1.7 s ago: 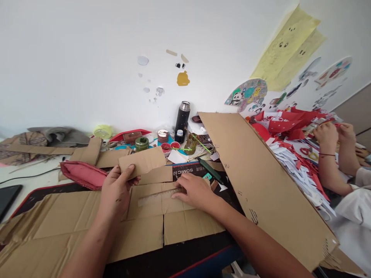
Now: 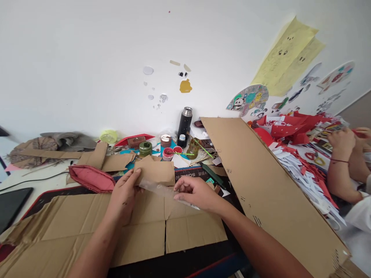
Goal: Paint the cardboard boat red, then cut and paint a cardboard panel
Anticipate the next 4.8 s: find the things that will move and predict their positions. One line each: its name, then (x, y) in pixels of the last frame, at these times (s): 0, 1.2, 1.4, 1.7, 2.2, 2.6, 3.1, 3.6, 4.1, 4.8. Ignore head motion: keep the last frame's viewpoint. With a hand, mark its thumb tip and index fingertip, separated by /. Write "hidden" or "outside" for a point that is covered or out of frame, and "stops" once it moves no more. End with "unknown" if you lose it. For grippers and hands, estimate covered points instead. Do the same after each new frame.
clear plastic ruler: (169, 194) (168, 179) stops
left hand: (144, 168)/(143, 171) (155, 173)/(149, 167) (154, 172)/(149, 167) (153, 173)/(149, 168) (154, 172)/(149, 168) (154, 172)/(149, 168) (154, 172)/(147, 169) (154, 173)/(148, 168) (153, 173)/(146, 168) (155, 173)/(150, 169)
right hand: (172, 199)/(175, 193) (173, 180)/(176, 183) (173, 181)/(176, 184) (174, 181)/(176, 184) (173, 181)/(175, 184) (173, 181)/(175, 184) (173, 181)/(175, 184) (173, 180)/(175, 185) stops

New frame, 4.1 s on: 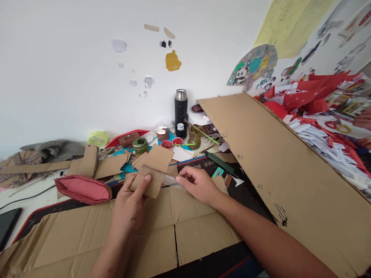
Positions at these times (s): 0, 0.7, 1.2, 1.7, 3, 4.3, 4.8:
small rectangular cardboard piece: (153, 168) (154, 169) (154, 170) (153, 170) (155, 169) (122, 167) (146, 170)
clear plastic ruler: (169, 178) (170, 179) (170, 180) (170, 180) (171, 178) (170, 175) (178, 171)
left hand: (150, 174)/(143, 168) (152, 173)/(147, 168) (152, 174)/(149, 169) (151, 174)/(151, 170) (151, 173)/(145, 170) (122, 172)/(118, 173) (140, 172)/(134, 163)
right hand: (176, 178)/(178, 183) (175, 181)/(178, 186) (175, 181)/(180, 185) (175, 181)/(181, 186) (175, 180)/(180, 186) (173, 176)/(182, 184) (180, 173)/(189, 181)

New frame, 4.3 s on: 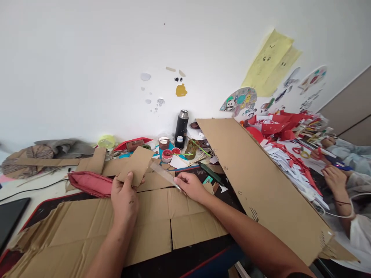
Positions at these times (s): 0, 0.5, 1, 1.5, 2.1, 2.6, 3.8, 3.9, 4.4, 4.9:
small rectangular cardboard piece: (136, 166) (153, 171) (156, 176) (148, 178) stops
clear plastic ruler: (169, 178) (177, 174) (177, 183) (180, 180) (184, 179) (184, 180) (184, 184) stops
long creased cardboard sheet: (137, 222) (137, 222) (137, 222) (135, 222) (134, 228) (144, 215) (169, 204) (170, 206) (170, 205) (170, 202)
left hand: (135, 170)/(128, 172) (147, 172)/(140, 165) (154, 176)/(151, 164) (142, 253)/(159, 213) (163, 244)/(184, 225) (185, 225)/(197, 205) (160, 224)/(170, 212) (107, 226)/(111, 214) (108, 217)/(103, 220) (114, 214)/(100, 214)
right hand: (172, 179)/(179, 186) (180, 175)/(186, 183) (181, 185)/(187, 192) (185, 183)/(188, 191) (189, 181)/(193, 189) (190, 182)/(195, 191) (188, 186)/(192, 196) stops

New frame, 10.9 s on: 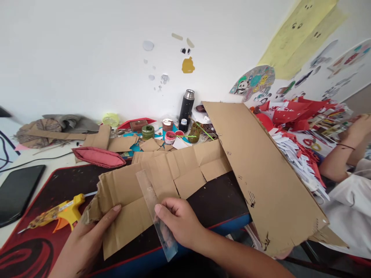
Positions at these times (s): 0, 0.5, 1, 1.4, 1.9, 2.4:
clear plastic ruler: (155, 208) (152, 203) stops
left hand: (125, 204)/(123, 193) (125, 215)/(120, 210) unknown
right hand: (153, 203)/(156, 220) (149, 197)/(152, 213) (150, 197)/(155, 212) stops

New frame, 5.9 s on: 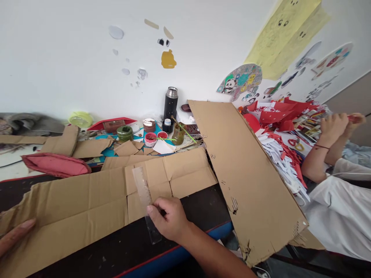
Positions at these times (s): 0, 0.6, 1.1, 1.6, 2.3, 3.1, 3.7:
clear plastic ruler: (146, 202) (159, 195) stops
long creased cardboard sheet: hidden hidden (127, 195) (128, 195) (126, 197) (133, 201) (135, 200)
right hand: (148, 208)/(156, 219) (158, 194)/(158, 208) (157, 193)/(158, 207) (157, 192)/(158, 207) (156, 193)/(157, 207) (157, 192)/(159, 208) (159, 192)/(159, 207)

